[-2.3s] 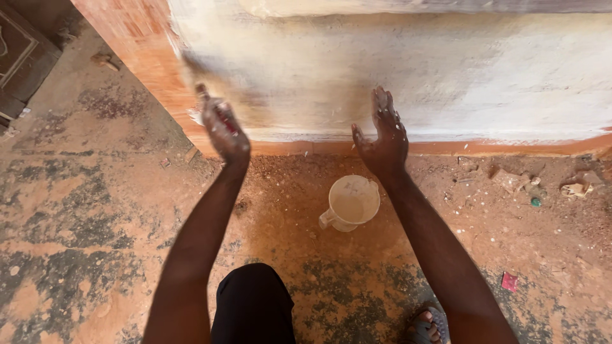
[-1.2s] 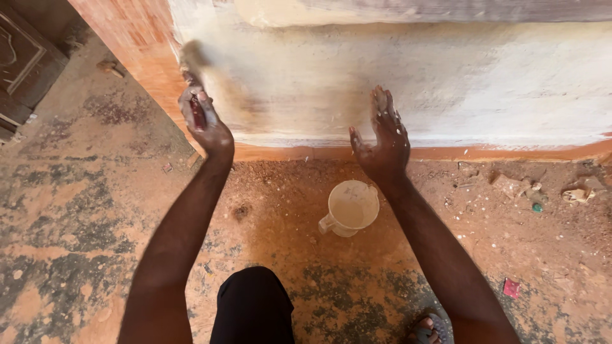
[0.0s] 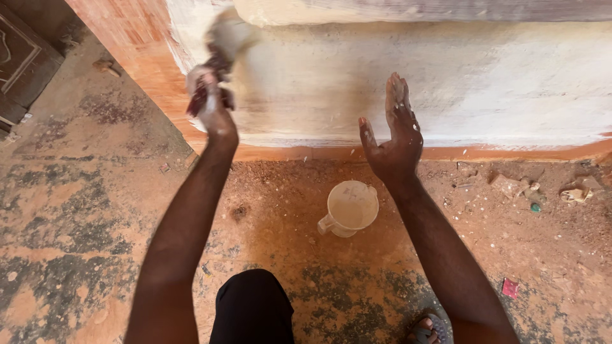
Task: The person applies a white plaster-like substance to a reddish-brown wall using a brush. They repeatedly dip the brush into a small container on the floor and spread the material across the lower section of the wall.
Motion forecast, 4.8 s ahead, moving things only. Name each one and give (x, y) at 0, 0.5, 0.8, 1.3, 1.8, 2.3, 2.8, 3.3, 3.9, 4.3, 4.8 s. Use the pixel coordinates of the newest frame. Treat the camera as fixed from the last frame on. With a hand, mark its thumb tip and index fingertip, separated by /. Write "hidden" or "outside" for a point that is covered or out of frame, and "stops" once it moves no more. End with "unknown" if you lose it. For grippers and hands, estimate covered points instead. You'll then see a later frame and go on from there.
paintbrush with dark red handle: (218, 63) (291, 51) (381, 54) (405, 115) (338, 195) (350, 207) (352, 206) (351, 205) (356, 204) (351, 204) (344, 198)
left hand: (207, 62)/(210, 58) (301, 53)/(293, 43) (397, 63)/(395, 46) (398, 134)/(405, 121) (341, 192)/(336, 194) (356, 208)/(349, 204) (356, 207)/(348, 203) (354, 207)/(343, 208) (362, 204)/(352, 203) (357, 206)/(347, 205) (355, 197)/(346, 195)
right hand: (363, 118)/(390, 81) (377, 112)/(409, 76) (392, 104)/(431, 69) (399, 108)/(442, 72) (384, 118)/(417, 84) (367, 140)/(389, 107) (369, 149)/(392, 117) (363, 152)/(385, 120) (363, 152)/(386, 121) (359, 152)/(378, 121) (366, 164)/(382, 131)

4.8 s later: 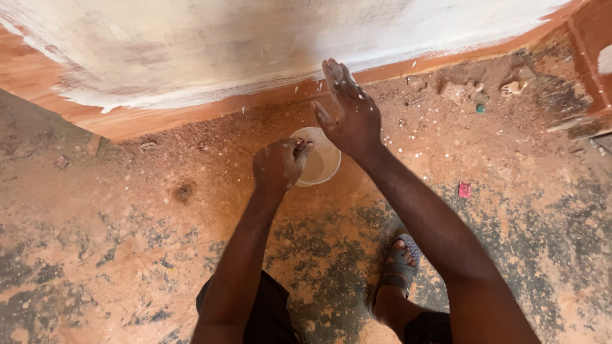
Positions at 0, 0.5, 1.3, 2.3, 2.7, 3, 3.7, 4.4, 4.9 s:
paintbrush with dark red handle: (300, 149) (289, 138) (278, 138) (288, 125) (285, 129) (285, 142) (301, 140) (284, 136) (282, 133)
left hand: (313, 146)/(302, 145) (298, 131)/(288, 130) (284, 134)/(278, 129) (295, 122)/(283, 114) (288, 123)/(278, 119) (296, 130)/(273, 125) (316, 139)/(287, 131) (288, 131)/(271, 132) (292, 123)/(271, 126)
right hand: (316, 106)/(328, 62) (332, 154)/(337, 116) (306, 183)/(321, 137) (310, 163)/(321, 116) (312, 157)/(330, 110) (307, 162)/(318, 115) (302, 156)/(305, 141) (311, 142)/(313, 114) (313, 143)/(317, 113)

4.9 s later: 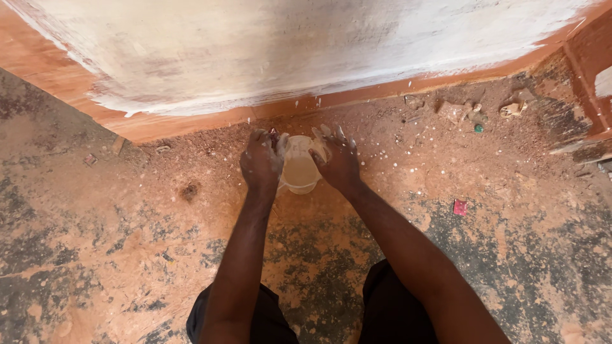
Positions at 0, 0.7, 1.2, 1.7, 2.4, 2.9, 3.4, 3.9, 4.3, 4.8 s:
paintbrush with dark red handle: (278, 140) (284, 139) (281, 141) (289, 139) (238, 111) (134, 53) outside (305, 10) (110, 27) (114, 12)
left hand: (287, 132)/(269, 133) (291, 133)/(278, 135) (287, 134)/(274, 135) (294, 134)/(283, 134) (223, 121)/(217, 116) (121, 48)/(127, 57) outside outside/(280, 11) outside/(70, 5) outside
right hand: (308, 151)/(312, 123) (308, 150)/(313, 122) (308, 151)/(314, 123) (308, 150)/(314, 121) (327, 135)/(334, 105) (331, 129)/(338, 94) (356, 105)/(364, 66) (318, 98)/(319, 56) (301, 75)/(299, 23) (313, 67)/(314, 13)

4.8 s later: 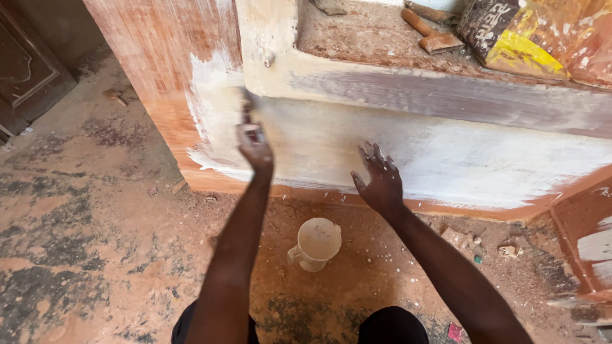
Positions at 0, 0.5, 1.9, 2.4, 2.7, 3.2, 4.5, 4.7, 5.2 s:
paintbrush with dark red handle: (248, 113) (336, 123) (288, 145) (192, 137) (281, 144) (281, 150) (310, 175) (275, 170) (285, 174)
left hand: (255, 96)/(250, 94) (339, 115)/(329, 108) (278, 132)/(274, 123) (190, 127)/(192, 120) (285, 143)/(289, 135) (253, 141)/(267, 140) (297, 164)/(308, 160) (271, 164)/(276, 165) (291, 170)/(284, 154)
right hand: (348, 170)/(357, 138) (348, 188)/(354, 156) (347, 200)/(356, 166) (331, 191)/(337, 157) (337, 197)/(345, 162) (343, 202)/(354, 170) (342, 235)/(361, 210) (340, 233)/(357, 209) (338, 225)/(359, 202)

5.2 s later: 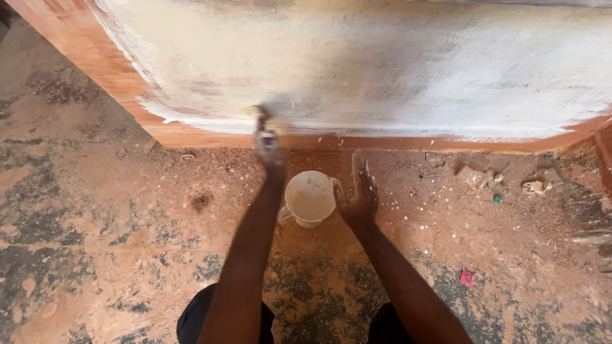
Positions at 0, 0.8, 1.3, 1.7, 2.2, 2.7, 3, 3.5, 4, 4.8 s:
paintbrush with dark red handle: (262, 122) (265, 118) (267, 117) (353, 126) (198, 123) (314, 127) (341, 131) (209, 125) (345, 124) (273, 137)
left hand: (269, 116)/(258, 96) (262, 106)/(265, 112) (275, 119)/(280, 122) (349, 129)/(349, 131) (194, 119)/(205, 116) (316, 124)/(323, 131) (343, 121)/(353, 112) (209, 121)/(203, 108) (344, 117)/(354, 130) (273, 139)/(275, 123)
right hand: (333, 178)/(356, 149) (352, 171)/(376, 146) (348, 172)/(371, 144) (352, 170)/(378, 145) (354, 174)/(376, 146) (351, 172)/(375, 144) (357, 172)/(383, 146) (351, 174)/(373, 146) (353, 173)/(380, 146) (333, 183)/(348, 154)

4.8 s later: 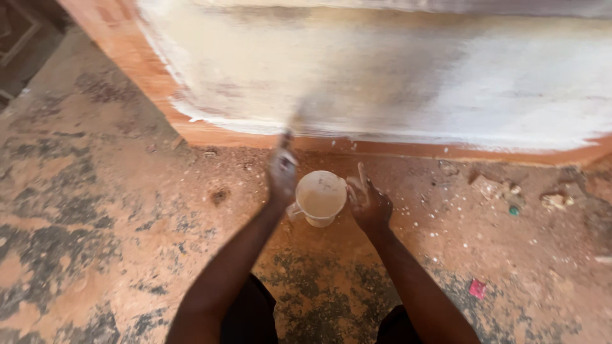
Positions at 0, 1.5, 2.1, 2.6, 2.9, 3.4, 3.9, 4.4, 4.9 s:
paintbrush with dark red handle: (288, 137) (334, 193) (328, 188) (331, 193) (329, 190) (333, 191) (332, 190) (329, 193) (336, 190)
left hand: (287, 139)/(290, 124) (303, 205)/(296, 187) unknown
right hand: (343, 183)/(359, 156) (330, 200)/(341, 188) (327, 196)/(335, 186) (326, 198)/(340, 182) (330, 199)/(341, 191) (335, 200)/(346, 192) (336, 200)/(346, 191) (331, 201)/(341, 192) (340, 197)/(349, 188)

